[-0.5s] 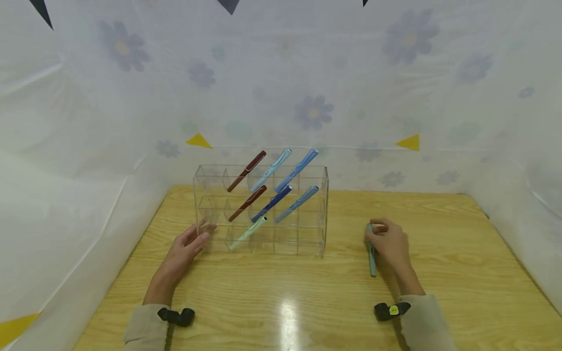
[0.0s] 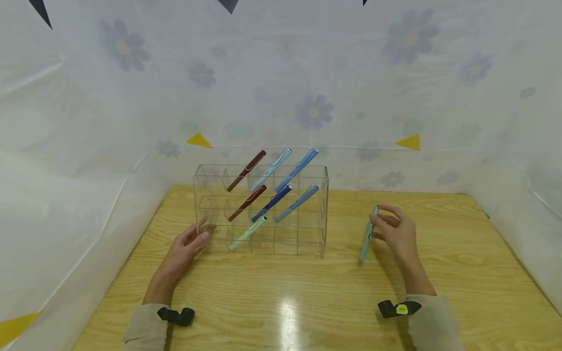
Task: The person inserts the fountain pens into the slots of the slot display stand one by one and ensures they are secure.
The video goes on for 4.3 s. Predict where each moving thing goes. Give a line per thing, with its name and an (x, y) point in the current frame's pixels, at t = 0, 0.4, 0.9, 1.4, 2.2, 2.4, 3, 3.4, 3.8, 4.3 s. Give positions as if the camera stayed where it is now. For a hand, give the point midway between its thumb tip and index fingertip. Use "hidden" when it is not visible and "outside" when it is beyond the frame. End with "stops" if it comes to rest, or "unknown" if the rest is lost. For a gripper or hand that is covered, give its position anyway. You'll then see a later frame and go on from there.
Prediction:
teal green fountain pen: (369, 234) (362, 229) (349, 219) (325, 216) (287, 219) (283, 223) (272, 230) stops
right hand: (376, 211) (374, 206) (368, 202) (347, 200) (307, 206) (302, 210) (287, 219) (285, 221) (288, 221) (289, 222)

